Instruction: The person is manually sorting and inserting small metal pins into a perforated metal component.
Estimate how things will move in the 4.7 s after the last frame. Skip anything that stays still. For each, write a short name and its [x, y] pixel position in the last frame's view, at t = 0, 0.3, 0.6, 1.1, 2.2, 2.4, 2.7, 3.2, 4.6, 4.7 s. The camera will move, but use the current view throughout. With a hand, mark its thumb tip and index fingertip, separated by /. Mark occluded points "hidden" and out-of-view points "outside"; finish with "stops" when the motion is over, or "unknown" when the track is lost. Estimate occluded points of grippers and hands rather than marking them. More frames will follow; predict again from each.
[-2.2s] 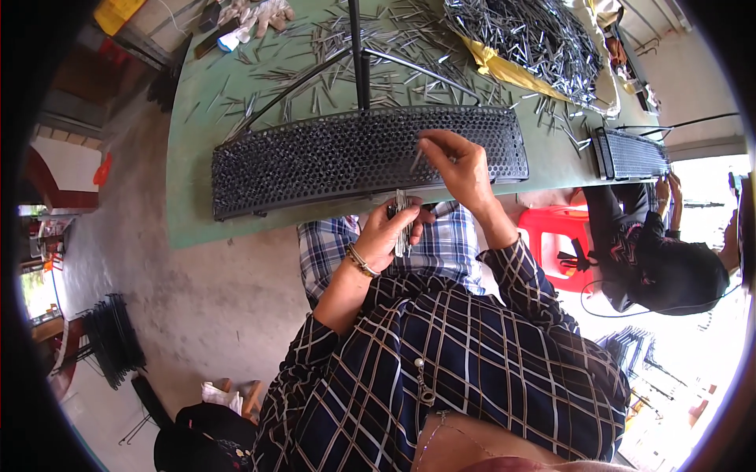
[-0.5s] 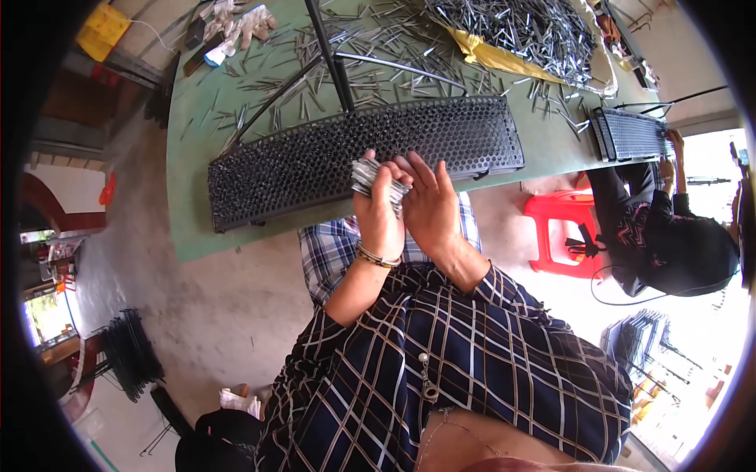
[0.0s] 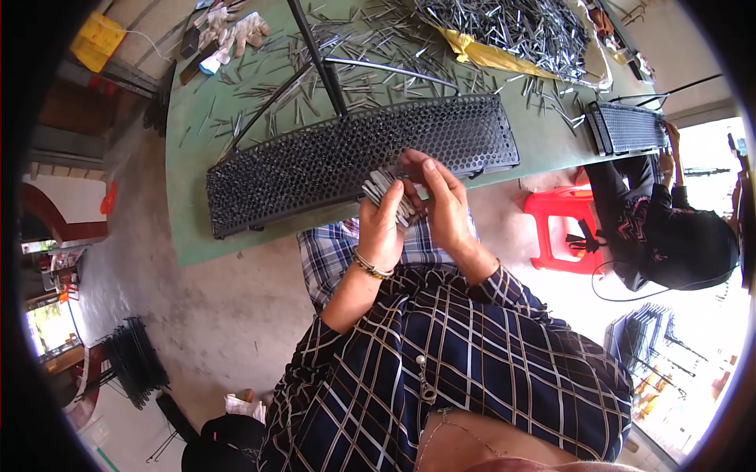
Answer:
bundle of metal pins: [392, 196] [400, 208] [403, 214] [399, 211] [404, 208] [397, 205] [399, 204] [391, 209] [379, 211] [378, 212]
left hand: [395, 184]/[402, 174] [415, 202]/[420, 199] [416, 206]/[422, 203] [415, 208]/[416, 200] [416, 206]/[419, 198] [413, 201]/[416, 192] [416, 202]/[418, 195] [405, 201]/[405, 196] [388, 206]/[394, 198] [387, 207]/[393, 198]
right hand: [437, 159]/[412, 152] [413, 186]/[412, 195] [418, 188]/[415, 196] [420, 190]/[414, 191] [427, 137]/[425, 124] [419, 168]/[419, 159] [417, 186]/[415, 185] [411, 142]/[413, 124] [363, 153]/[363, 141] [361, 156]/[361, 144]

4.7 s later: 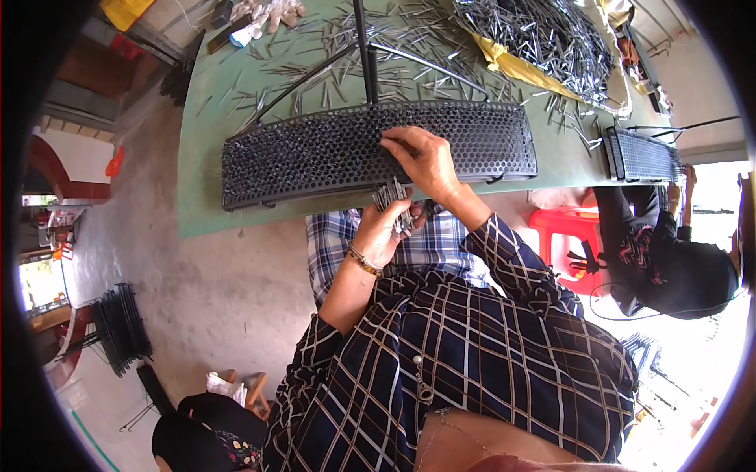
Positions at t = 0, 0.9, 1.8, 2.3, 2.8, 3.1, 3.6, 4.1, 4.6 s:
right hand: [387, 146]/[388, 134] [405, 141]/[405, 134] [394, 137]/[396, 127] [392, 152]/[390, 141] [403, 154]/[400, 147] [405, 136]/[404, 123] [395, 152]/[387, 137] [400, 152]/[393, 137] [402, 155]/[393, 141]

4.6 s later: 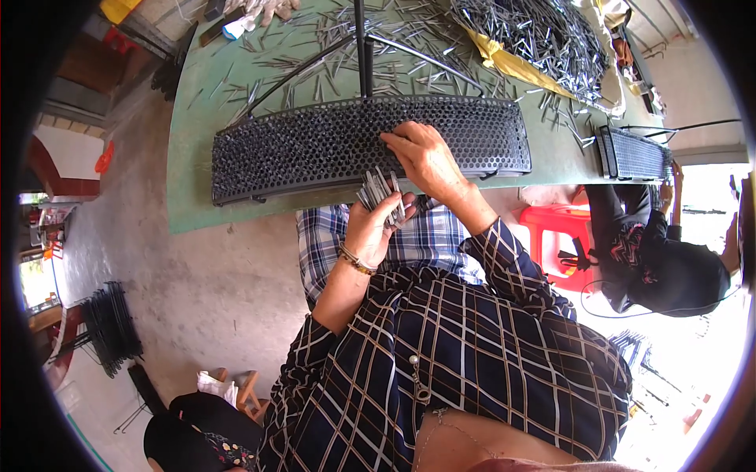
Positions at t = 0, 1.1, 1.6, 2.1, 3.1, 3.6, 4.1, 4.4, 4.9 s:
metal pin: hidden hidden hidden hidden hidden [385, 174] [387, 148] hidden hidden
right hand: [395, 149]/[386, 135] [403, 131]/[406, 121] [398, 146]/[399, 135] [408, 160]/[406, 155] [407, 143]/[411, 135] [399, 177]/[400, 168] [389, 138]/[391, 125] [374, 146]/[378, 133] [376, 154]/[380, 147]

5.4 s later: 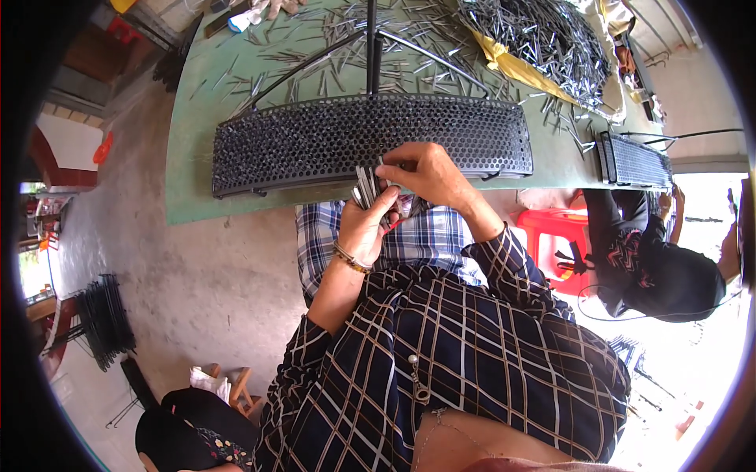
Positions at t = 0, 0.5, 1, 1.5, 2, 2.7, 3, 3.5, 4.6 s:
metal pin: [382, 171] [392, 141] hidden hidden hidden hidden hidden hidden hidden
left hand: [392, 189]/[389, 187] [391, 188]/[398, 185] [391, 187]/[395, 188] [389, 193]/[391, 193] [389, 196]/[387, 194] [388, 200]/[389, 198] [388, 189]/[393, 188] [390, 194]/[398, 188] [400, 193]/[404, 187]
right hand: [387, 169]/[389, 157] [391, 131]/[397, 122] [399, 137]/[403, 133] [390, 139]/[398, 127] [388, 146]/[389, 137] [389, 152]/[389, 143] [396, 160]/[393, 150] [402, 144]/[401, 132] [406, 138]/[411, 126]

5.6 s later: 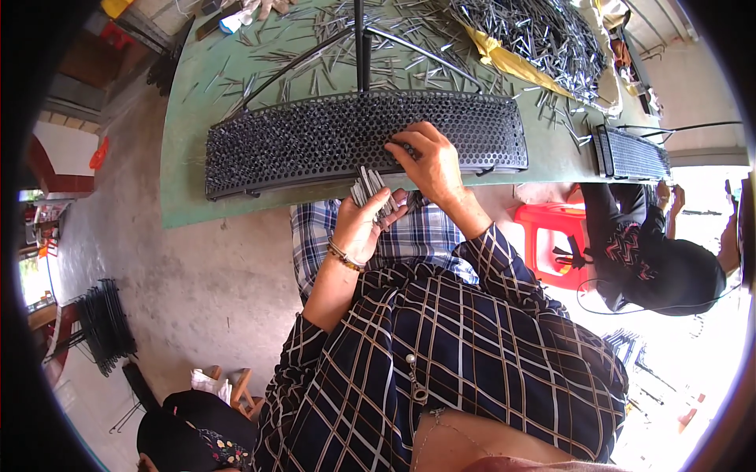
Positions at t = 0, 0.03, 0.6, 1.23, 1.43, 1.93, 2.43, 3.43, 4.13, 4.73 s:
bundle of metal pins: [373, 195] [373, 195] [370, 197] [374, 192] [372, 193] [366, 198] [364, 198] [355, 204] stops
left hand: [386, 190]/[387, 186] [386, 190]/[386, 186] [379, 188]/[386, 184] [387, 190]/[392, 187] [384, 190]/[390, 187] [380, 192]/[385, 187] [374, 194]/[381, 189] [361, 191]/[373, 184] [365, 194]/[372, 189] [365, 197]/[369, 191]
right hand: [395, 145]/[399, 135] [397, 145]/[401, 134] [409, 212]/[392, 200] [401, 144]/[402, 134] [397, 149]/[401, 135] [380, 143]/[381, 134] [357, 157]/[355, 145] [377, 179]/[365, 169] [385, 161]/[383, 150] [376, 143]/[377, 130]

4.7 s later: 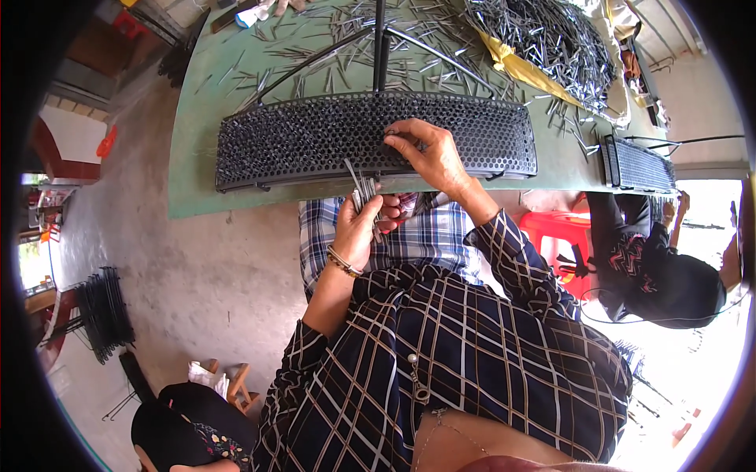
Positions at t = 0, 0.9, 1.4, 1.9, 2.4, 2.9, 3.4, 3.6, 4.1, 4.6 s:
metal pin: [352, 173] [354, 179] [370, 180] [372, 181] [378, 181] [385, 174] hidden hidden hidden hidden
left hand: [377, 195]/[381, 189] [363, 196]/[375, 200] [378, 197]/[390, 202] [379, 199]/[391, 202] [384, 200]/[394, 206] [391, 201]/[403, 205] [387, 204]/[392, 204] [385, 203]/[389, 203] [382, 195]/[391, 198] [378, 197]/[385, 197]
right hand: [392, 141]/[393, 129] [387, 155]/[383, 141] [387, 151]/[384, 138] [390, 150]/[388, 136] [391, 154]/[387, 141] [389, 156]/[385, 145] [369, 157]/[365, 146] [368, 162]/[364, 149] [385, 184]/[390, 182] [390, 138]/[392, 130]

